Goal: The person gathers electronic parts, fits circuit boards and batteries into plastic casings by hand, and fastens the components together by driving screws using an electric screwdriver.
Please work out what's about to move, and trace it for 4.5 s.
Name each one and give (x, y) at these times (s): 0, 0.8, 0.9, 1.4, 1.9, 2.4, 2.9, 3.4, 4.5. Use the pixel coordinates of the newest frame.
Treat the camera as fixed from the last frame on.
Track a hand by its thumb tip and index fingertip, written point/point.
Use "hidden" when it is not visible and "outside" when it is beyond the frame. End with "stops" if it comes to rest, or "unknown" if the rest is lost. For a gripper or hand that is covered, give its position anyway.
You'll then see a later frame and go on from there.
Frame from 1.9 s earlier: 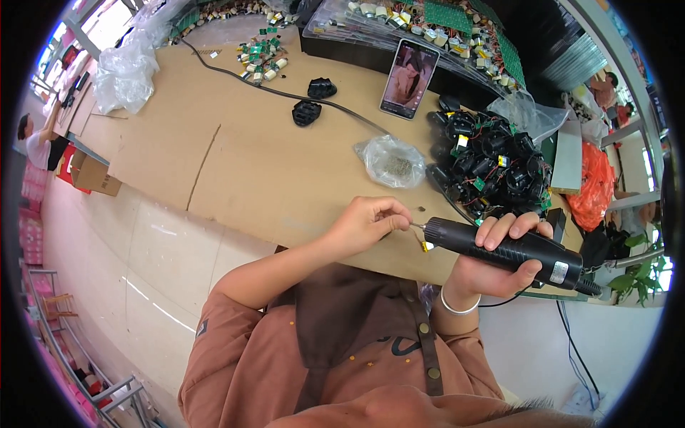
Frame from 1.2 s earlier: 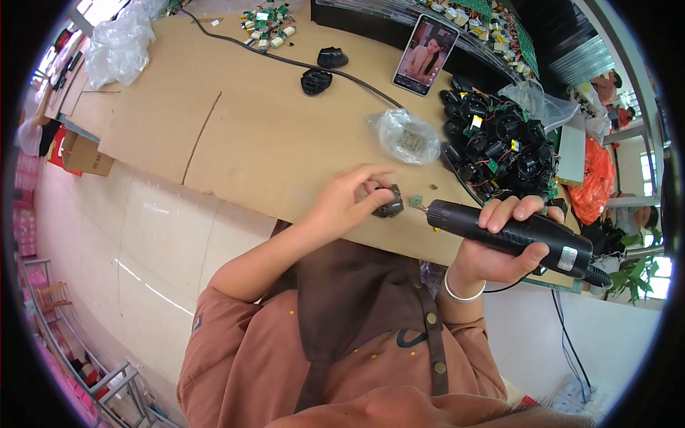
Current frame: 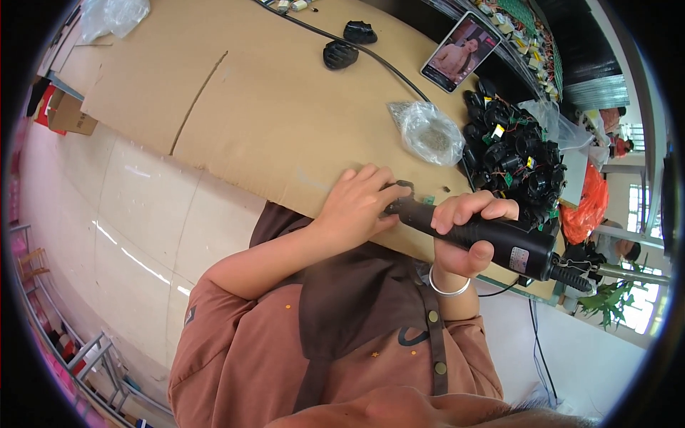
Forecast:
black electric screwdriver: (482, 238) (473, 229) (472, 227) (518, 262) (505, 231) (539, 239) stops
black casing with wired board and battery: (398, 196) (396, 196) (397, 194) (393, 187) (559, 111) (509, 122) hidden hidden hidden
left hand: (391, 219)/(404, 192) (388, 218)/(403, 192) (389, 217)/(404, 191) (396, 209)/(403, 180) (563, 125)/(560, 91) (515, 130)/(514, 107) (305, 40)/(303, 34) outside outside
right hand: (481, 257)/(491, 206) (471, 239)/(475, 201) (471, 233)/(475, 198) (532, 278)/(536, 233) (493, 235)/(500, 225) (601, 366)/(625, 330) unknown

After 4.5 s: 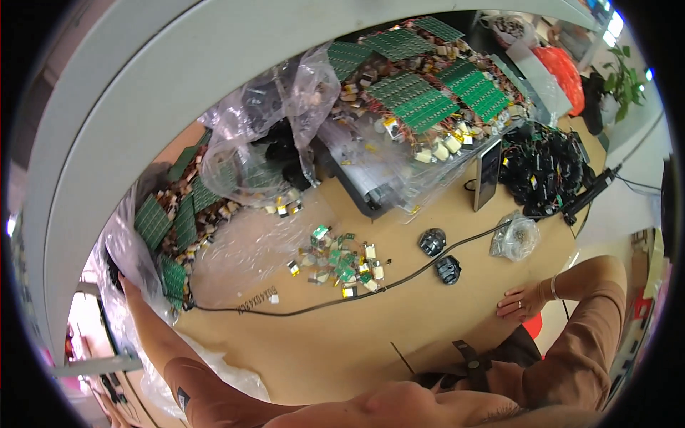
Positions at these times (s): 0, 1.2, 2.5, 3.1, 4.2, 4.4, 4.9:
handful of small black plastic covers: hidden (93, 292) (437, 303) stops
left hand: (132, 252)/(133, 243) (95, 286)/(88, 283) (332, 210)/(329, 188) (369, 234)/(357, 222) (123, 271)/(126, 268) (115, 248)/(118, 245) (123, 253)/(124, 251)

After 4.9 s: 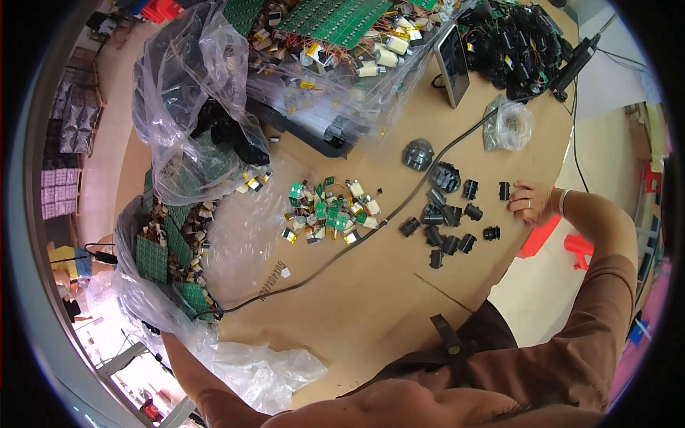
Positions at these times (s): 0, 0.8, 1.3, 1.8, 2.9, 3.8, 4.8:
handful of small black plastic covers: hidden (271, 314) (447, 246) (429, 250) stops
handful of round black plastic casings: hidden hidden hidden hidden (185, 133) (428, 159) (404, 156)
left hand: (146, 299)/(146, 296) (273, 309)/(263, 307) (446, 250)/(433, 221) (193, 104)/(171, 96) (196, 124)/(175, 114) (428, 174)/(430, 137) (255, 149)/(231, 123)

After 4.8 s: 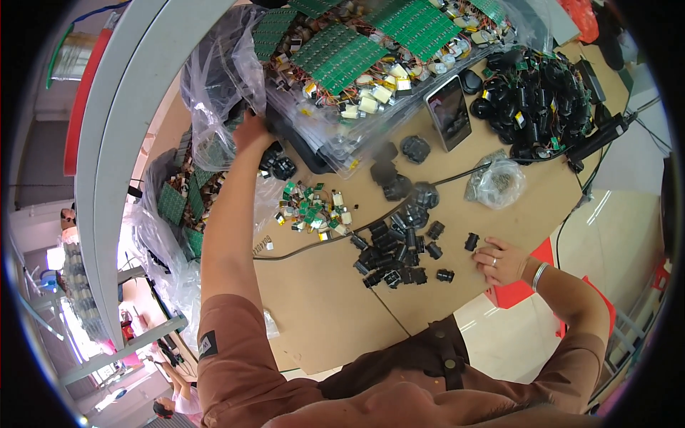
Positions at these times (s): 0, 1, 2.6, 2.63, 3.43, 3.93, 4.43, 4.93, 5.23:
round black plastic casing: hidden hidden hidden hidden hidden (398, 223) (525, 223) (534, 225) (538, 234)
left hand: (276, 140)/(261, 113) (317, 189)/(305, 188) (487, 296)/(483, 295) (487, 293)/(484, 292) (363, 363)/(367, 363) (392, 219)/(367, 224) (502, 214)/(496, 207) (531, 222)/(519, 207) (499, 232)/(486, 225)
right hand: (489, 276)/(485, 267) (490, 275)/(483, 267) (499, 263)/(499, 264) (499, 264)/(499, 265) (520, 261)/(509, 262) (557, 200)/(552, 200) (560, 179)/(556, 179) (571, 143)/(566, 139) (541, 186)/(538, 184)

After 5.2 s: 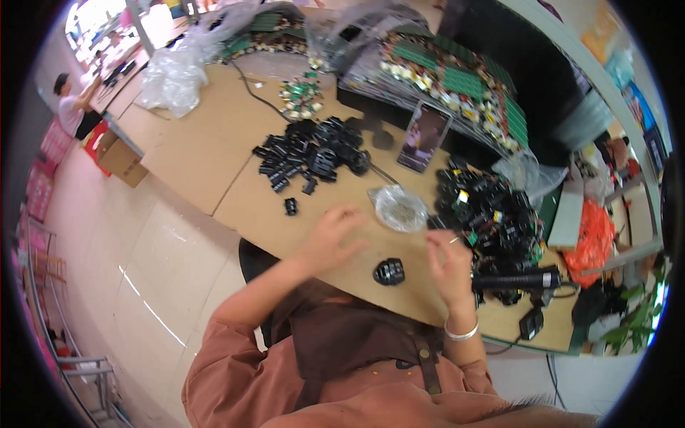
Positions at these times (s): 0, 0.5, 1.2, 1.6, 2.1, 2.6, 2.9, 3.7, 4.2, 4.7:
black electric screwdriver: (516, 281) (516, 281) (516, 281) (516, 281) (516, 281) (516, 281) (516, 281) (516, 281) (523, 286) (514, 267)
small circuit board with motor and battery: hidden hidden (311, 72) (394, 210) (467, 275) (417, 275) (402, 271) (420, 267) stops
small black plastic motor cover: (290, 207) (290, 207) (290, 207) (290, 207) (290, 207) (290, 207) (290, 207) (290, 207) (290, 206) (314, 223)
left hand: (362, 239)/(361, 215) (307, 107)/(303, 105) (303, 69)/(310, 73) (383, 200)/(392, 201) (389, 284)/(390, 254) (384, 288)/(389, 253) (383, 287)/(388, 255) (384, 289)/(385, 265) (289, 216)/(282, 206) (308, 235)/(308, 226)
right hand: (433, 245)/(431, 237) (399, 253)/(397, 248) (411, 244)/(406, 241) (408, 239)/(392, 237) (456, 273)/(466, 272) (410, 280)/(410, 264) (397, 278)/(397, 267) (504, 297)/(524, 297) (521, 275)/(535, 274) (533, 278)/(524, 243)

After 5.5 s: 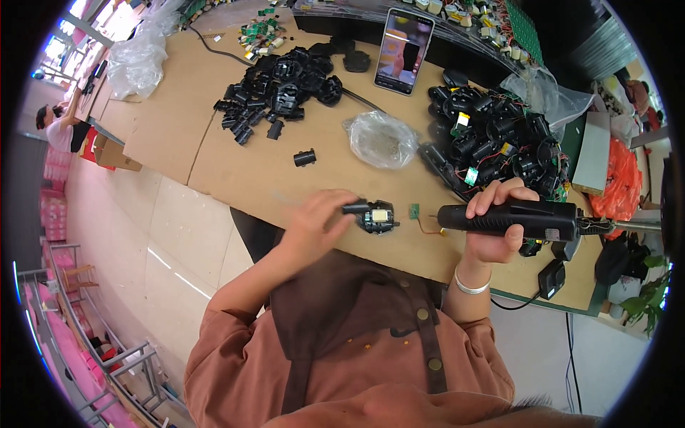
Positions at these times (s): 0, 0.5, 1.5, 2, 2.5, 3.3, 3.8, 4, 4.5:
black electric screwdriver: (510, 219) (506, 224) (513, 229) (510, 224) (510, 223) (503, 265) (491, 267) (485, 262) (448, 214)
small black plastic motor cover: (355, 208) (381, 213) (383, 214) (383, 216) (383, 216) hidden hidden hidden (378, 215)
left hand: (349, 217)/(351, 198) (373, 228)/(375, 212) (380, 218)/(376, 201) (378, 190)/(375, 180) (382, 141)/(382, 138) (402, 211)/(407, 212) (398, 212)/(408, 218) (395, 211)/(404, 213) (380, 240)/(377, 220)
right hand: (519, 234)/(519, 189) (512, 241)/(511, 196) (499, 242)/(501, 199) (497, 235)/(503, 186) (494, 249)/(508, 176) (514, 311)/(555, 231) (508, 310)/(549, 230) (501, 304)/(549, 221) (432, 232)/(471, 166)

